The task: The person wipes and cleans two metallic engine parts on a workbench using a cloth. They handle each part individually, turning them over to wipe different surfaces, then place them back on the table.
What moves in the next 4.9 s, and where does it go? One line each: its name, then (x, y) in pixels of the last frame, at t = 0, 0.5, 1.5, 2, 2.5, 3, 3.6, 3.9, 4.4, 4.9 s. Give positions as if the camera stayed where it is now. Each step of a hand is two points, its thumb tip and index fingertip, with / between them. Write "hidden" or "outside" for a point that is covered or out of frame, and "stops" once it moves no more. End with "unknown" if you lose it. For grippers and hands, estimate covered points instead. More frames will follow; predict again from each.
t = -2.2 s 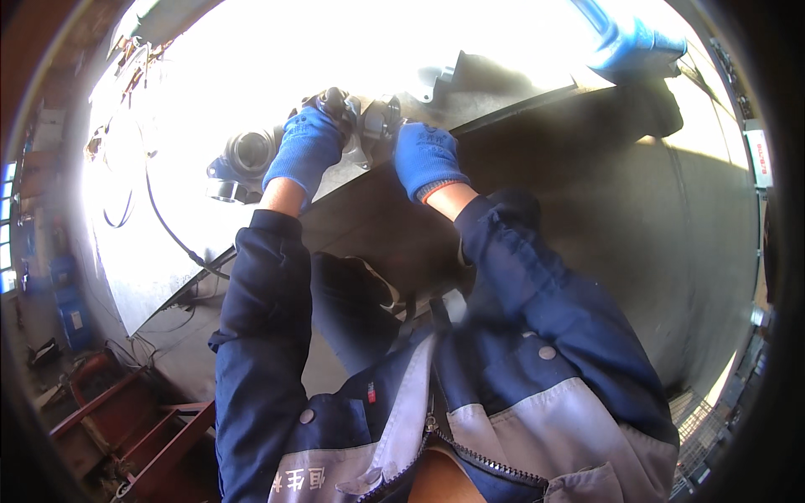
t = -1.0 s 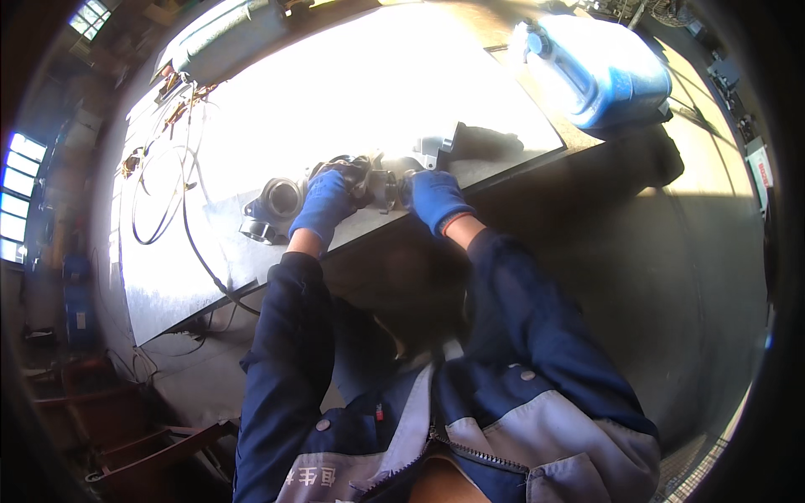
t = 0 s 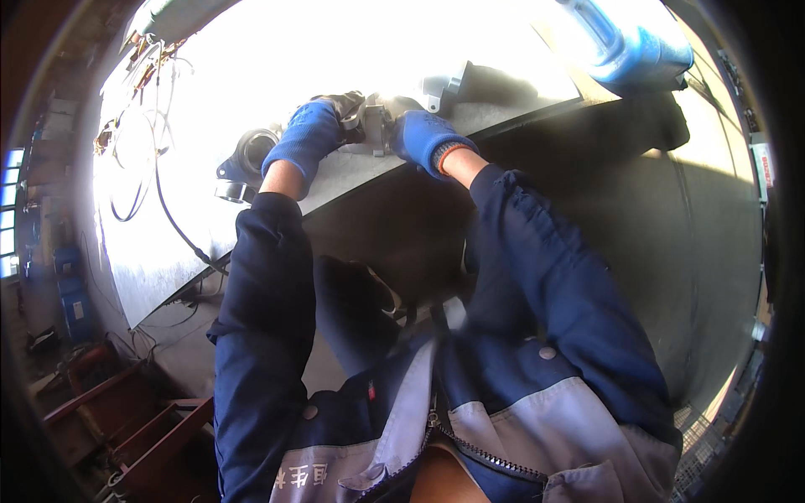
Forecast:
cast metal flanged engine housing: (356, 123) (361, 124) (343, 139) (360, 147) (375, 146) (378, 145) (372, 144) (373, 137) (352, 123) (336, 137)
small thin metal hand tool: hidden hidden (415, 154) (404, 127) hidden hidden hidden (389, 177) hidden hidden
left hand: (357, 133)/(355, 100) (356, 128)/(358, 96) (346, 165)/(327, 138) (342, 177)/(305, 139) (369, 185)/(336, 154) (371, 193)/(354, 170) (364, 189)/(339, 158) (362, 179)/(341, 164) (369, 167)/(357, 171) (319, 98)/(319, 99)
right hand: (395, 142)/(401, 138) (405, 131)/(407, 134) (414, 177)/(418, 162) (403, 148)/(404, 135) (420, 158)/(418, 154) (379, 198)/(385, 199) (419, 144)/(419, 141) (394, 169)/(400, 170) (371, 104)/(371, 98) (362, 124)/(368, 122)

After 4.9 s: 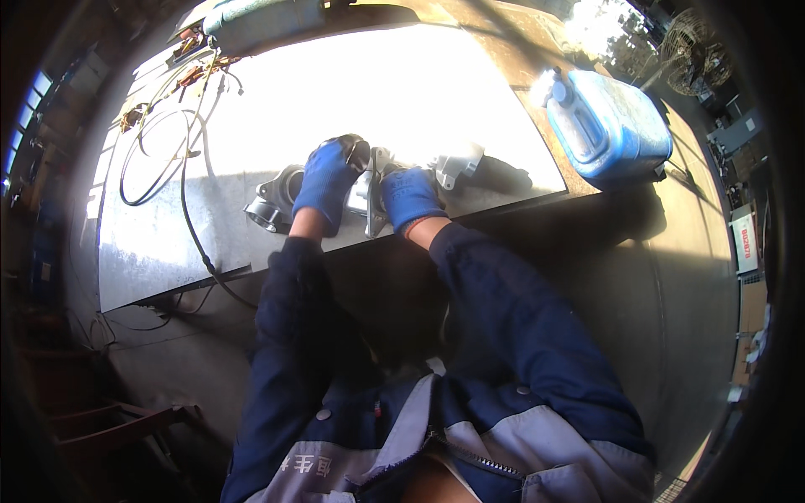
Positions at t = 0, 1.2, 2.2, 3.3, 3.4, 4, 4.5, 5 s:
cast metal flanged engine housing: (367, 192) (381, 191) (364, 193) (382, 184) (383, 184) stops
left hand: (363, 154)/(360, 155) (382, 157)/(366, 135) (344, 223)/(338, 217) (378, 204)/(393, 151) (374, 202)/(391, 156) (378, 203)/(389, 161) (384, 203)/(391, 160) (382, 197)/(393, 159)
right hand: (390, 187)/(394, 186) (410, 281)/(413, 280) (381, 185)/(385, 175) (428, 172)/(430, 161) (426, 172)/(427, 161) (419, 182)/(421, 175) (428, 172)/(432, 176) (424, 180)/(431, 185)

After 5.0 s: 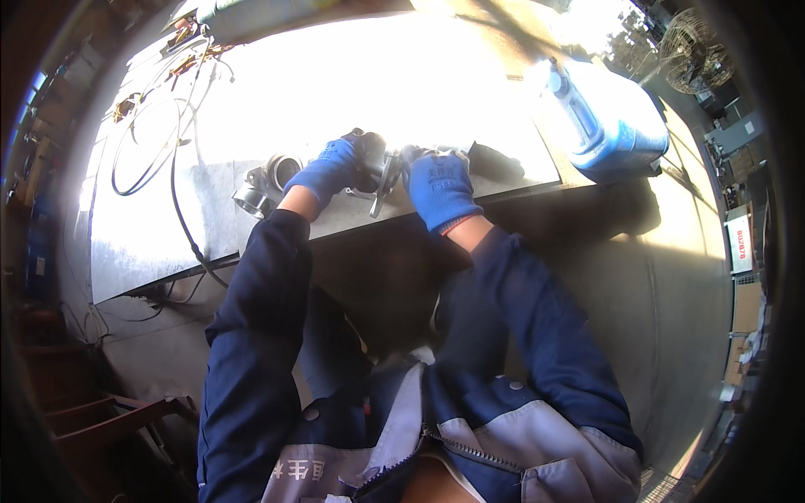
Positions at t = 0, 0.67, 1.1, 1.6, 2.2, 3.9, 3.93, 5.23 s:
cast metal flanged engine housing: (375, 171) (372, 170) (367, 174) (346, 180) (345, 185) (366, 186) (365, 187) (369, 174)
left hand: (369, 183)/(380, 143) (376, 179)/(378, 146) (372, 154)/(371, 145) (332, 164)/(335, 155) (343, 166)/(333, 136) (342, 210)/(346, 176) (341, 205)/(342, 176) (343, 171)/(337, 168)
right hand: (412, 165)/(419, 170) (404, 185)/(407, 180) (397, 236)/(400, 234) (386, 153)/(391, 159) (383, 182)/(383, 179) (378, 189)/(382, 188) (380, 194)/(384, 192) (387, 176)/(391, 173)

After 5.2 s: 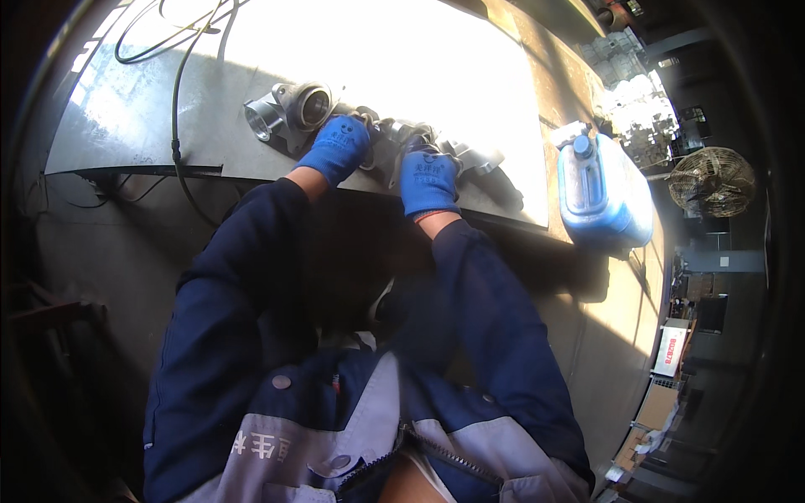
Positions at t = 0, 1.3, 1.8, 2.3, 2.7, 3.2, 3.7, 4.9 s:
cast metal flanged engine housing: (391, 146) (368, 120) (334, 122) (346, 140) (349, 140) (357, 142) (369, 107) (369, 107)
cast metal flanged engine housing: (478, 157) (478, 157) (478, 157) (478, 157) (478, 157) (478, 157) (478, 157) (424, 185)
left hand: (369, 131)/(363, 126) (337, 118)/(335, 112) (299, 124)/(293, 122) (315, 153)/(310, 142) (320, 151)/(321, 134) (332, 142)/(316, 140) (369, 116)/(353, 75) (416, 198)/(444, 174)
right hand: (412, 156)/(416, 155) (420, 259)/(418, 259) (415, 211)/(412, 211) (379, 166)/(379, 169) (384, 146)/(386, 148) (403, 146)/(401, 144) (461, 249)/(439, 244) (411, 232)/(407, 233)

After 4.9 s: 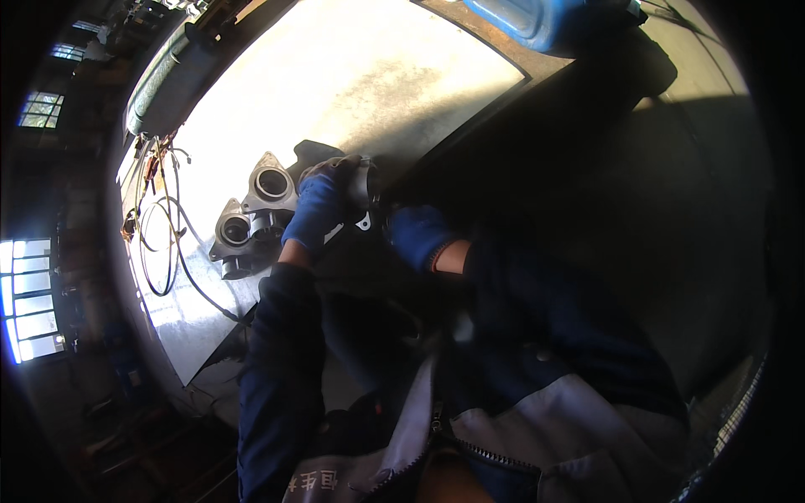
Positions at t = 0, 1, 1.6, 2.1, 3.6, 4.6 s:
cast metal flanged engine housing: (352, 192) (343, 182) (351, 183) (353, 180) (347, 153) (333, 153)
left hand: (364, 202)/(362, 163) (352, 198)/(344, 146) (350, 199)/(343, 153) (351, 201)/(347, 151) (346, 164)/(342, 152) (310, 143)/(309, 122)
right hand: (391, 226)/(395, 226) (387, 188)/(387, 181) (384, 164)/(385, 162) (389, 183)/(390, 176) (374, 111)/(376, 111) (385, 146)/(388, 142)

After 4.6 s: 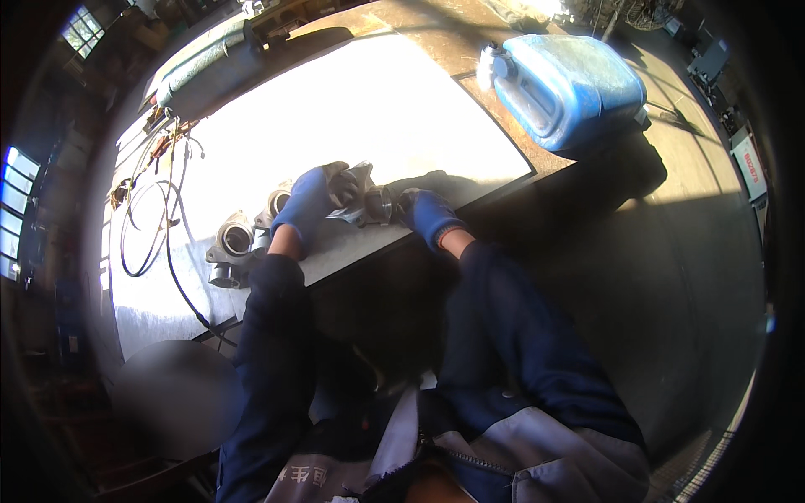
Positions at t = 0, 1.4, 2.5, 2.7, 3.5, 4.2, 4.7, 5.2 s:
cast metal flanged engine housing: (357, 197) (370, 189) (371, 218) (378, 219) (385, 222) (379, 207) (372, 209) (365, 213)
left hand: (340, 181)/(344, 161) (365, 196)/(368, 168) (356, 246)/(338, 207) (366, 250)/(344, 215) (369, 253)/(349, 219) (377, 236)/(349, 212) (374, 235)/(359, 213) (372, 174)/(373, 173)
right hand: (404, 205)/(407, 202) (404, 204)/(406, 205) (406, 227)/(407, 228) (412, 233)/(412, 230) (409, 215)/(413, 215) (391, 184)/(397, 185) (389, 208)/(392, 200) (378, 224)/(381, 222)

